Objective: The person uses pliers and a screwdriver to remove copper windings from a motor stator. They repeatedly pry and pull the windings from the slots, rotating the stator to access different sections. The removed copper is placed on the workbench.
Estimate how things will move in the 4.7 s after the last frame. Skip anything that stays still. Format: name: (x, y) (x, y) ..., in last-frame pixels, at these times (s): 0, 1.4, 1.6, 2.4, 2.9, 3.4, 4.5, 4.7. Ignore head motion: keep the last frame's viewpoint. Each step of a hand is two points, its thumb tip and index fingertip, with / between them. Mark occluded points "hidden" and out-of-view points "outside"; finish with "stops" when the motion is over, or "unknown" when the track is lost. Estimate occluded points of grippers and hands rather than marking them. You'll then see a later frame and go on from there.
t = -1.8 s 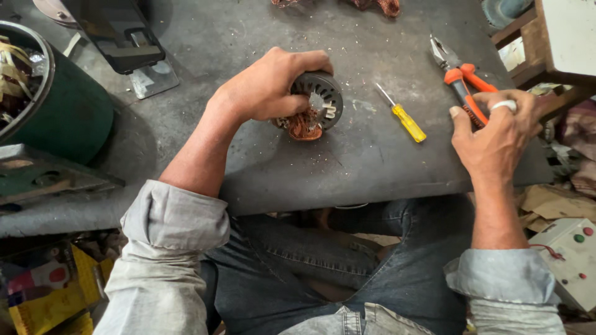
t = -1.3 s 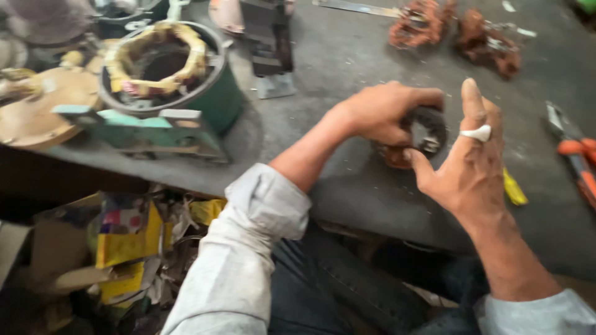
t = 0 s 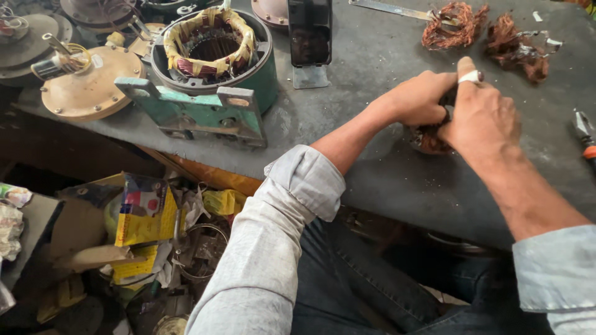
small motor stator with copper windings: (436, 126) (435, 117) (436, 122) (451, 132) (449, 135) (440, 139) (431, 122) (429, 119)
yellow-handled screwdriver: hidden hidden hidden (546, 141) (487, 176) (472, 156) (482, 158) (486, 156)
left hand: (448, 110)/(469, 83) (450, 100)/(465, 69) (452, 113)/(463, 83) (490, 127)/(469, 119) (498, 132)/(471, 124) (488, 132)/(462, 119) (464, 97)/(447, 103) (461, 89)/(441, 103)
right hand: (446, 128)/(470, 58) (462, 92)/(467, 82) (461, 121)/(479, 81) (521, 151)/(530, 143) (472, 186)/(473, 172) (475, 178)/(465, 172) (463, 170)/(462, 155) (459, 165)/(460, 150)

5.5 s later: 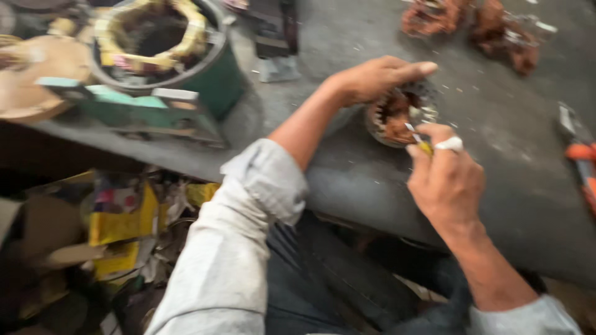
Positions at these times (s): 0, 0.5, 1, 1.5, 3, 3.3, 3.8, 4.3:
small motor stator with copper windings: (402, 112) (410, 110) (415, 125) (412, 126) (398, 139) (397, 141) (394, 140) (397, 147)
yellow-handled screwdriver: (422, 144) (426, 146) (484, 146) (535, 145) (509, 132) stops
orange-handled pliers: hidden hidden hidden hidden outside (454, 249) (418, 215) (426, 219)
left hand: (434, 69)/(425, 86) (452, 69)/(427, 96) (467, 91)/(452, 95) (453, 100)/(437, 94) (424, 130)/(415, 126) (424, 132)/(414, 128) (425, 133)/(415, 128) (409, 150)/(409, 137)
right hand: (412, 145)/(422, 131) (421, 147)/(425, 142) (421, 139)/(425, 130) (533, 160)/(532, 161) outside/(576, 280) (458, 310)/(447, 285) (434, 267)/(412, 230) (448, 273)/(430, 257)

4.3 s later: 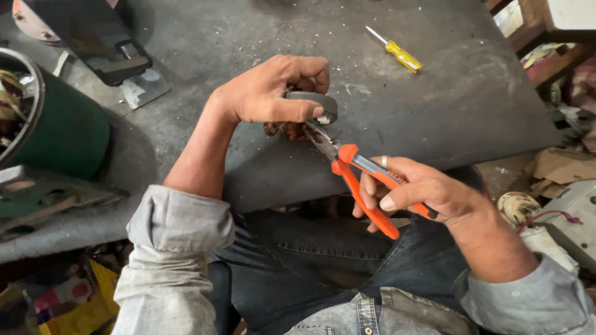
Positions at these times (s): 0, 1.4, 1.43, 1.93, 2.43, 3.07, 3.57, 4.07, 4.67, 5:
small motor stator with copper windings: (299, 110) (299, 105) (300, 107) (298, 106) (297, 106) (300, 101) (308, 93) (308, 92) (306, 105) (310, 112)
orange-handled pliers: (354, 166) (338, 161) (338, 161) (338, 161) (329, 155) (355, 148) hidden hidden hidden hidden
left hand: (310, 109)/(306, 95) (320, 93)/(310, 86) (319, 93)/(310, 87) (321, 89)/(311, 85) (318, 89)/(315, 79) (321, 84)/(318, 73) (331, 71)/(325, 71) (330, 67)/(320, 71) (333, 75)/(325, 66) (335, 86)/(321, 67)
right hand: (393, 204)/(375, 197) (345, 195)/(346, 190) (343, 197)/(344, 191) (345, 202)/(351, 185) (339, 197)/(346, 181) (375, 197)/(374, 167) (404, 135)/(418, 106) unknown

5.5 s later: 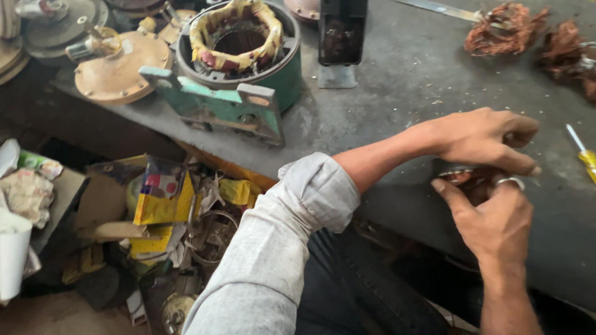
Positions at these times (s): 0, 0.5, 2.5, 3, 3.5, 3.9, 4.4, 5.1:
small motor stator with copper windings: (475, 177) (476, 176) hidden (488, 171) (470, 162) (470, 163) (473, 168) (492, 158)
right hand: (440, 183)/(461, 183) (441, 183)/(472, 189) outside (593, 248)/outside (571, 237)/(582, 225) (442, 201)/(477, 175) (444, 198)/(461, 187) (579, 182)/outside

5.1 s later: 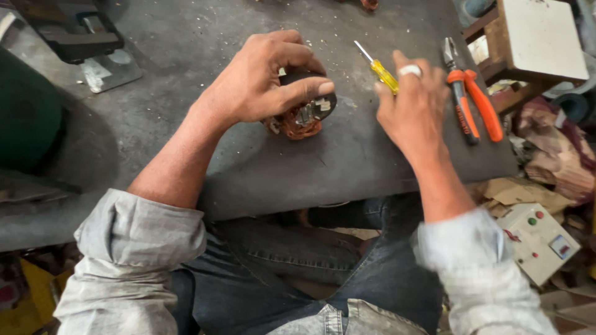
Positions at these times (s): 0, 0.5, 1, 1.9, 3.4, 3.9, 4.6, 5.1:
small motor stator with copper windings: (300, 105) (303, 106) (304, 108) (313, 110) (299, 104) (304, 111) (298, 104) (294, 96)
yellow-handled screwdriver: (380, 70) (363, 160) (354, 158) (341, 131) (355, 129) (324, 136) (388, 122) (404, 75)
left hand: (328, 90)/(319, 76) (337, 95)/(330, 82) (341, 96)/(332, 81) (348, 93)/(338, 82) (326, 69)/(317, 71) (332, 92)/(327, 87) (322, 77)/(308, 78) (291, 43)/(311, 47)
right hand: (380, 90)/(395, 57) (365, 160)/(365, 145) (343, 153)/(344, 137) (349, 144)/(338, 134) (341, 130)/(340, 120) (326, 134)/(324, 135) (380, 120)/(387, 110) (307, 102)/(293, 20)

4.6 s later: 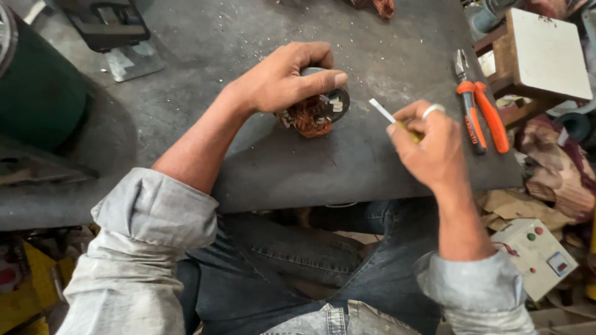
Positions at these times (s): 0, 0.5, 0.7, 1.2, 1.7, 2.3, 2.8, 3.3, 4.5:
small motor stator with copper windings: (313, 104) (310, 96) (306, 96) (308, 104) (312, 99) (314, 108) (316, 109) (312, 105) (327, 114)
yellow-handled screwdriver: (400, 127) (425, 80) (425, 80) (425, 80) (425, 80) (425, 80) (425, 80) (411, 68) (349, 143)
left hand: (339, 79)/(324, 80) (310, 45)/(328, 50) (307, 48)/(324, 50) (318, 62)/(324, 53) (323, 89)/(308, 92) (336, 89)/(310, 96) (340, 92)/(306, 99) (341, 91)/(302, 88) (359, 108)/(346, 97)
right hand: (391, 125)/(398, 116) (322, 104)/(316, 23) (316, 91)/(314, 17) (323, 107)/(334, 25) (377, 118)/(382, 101) (329, 148)/(335, 124) (345, 144)/(346, 131) (413, 73)/(417, 55) (351, 155)/(351, 146)

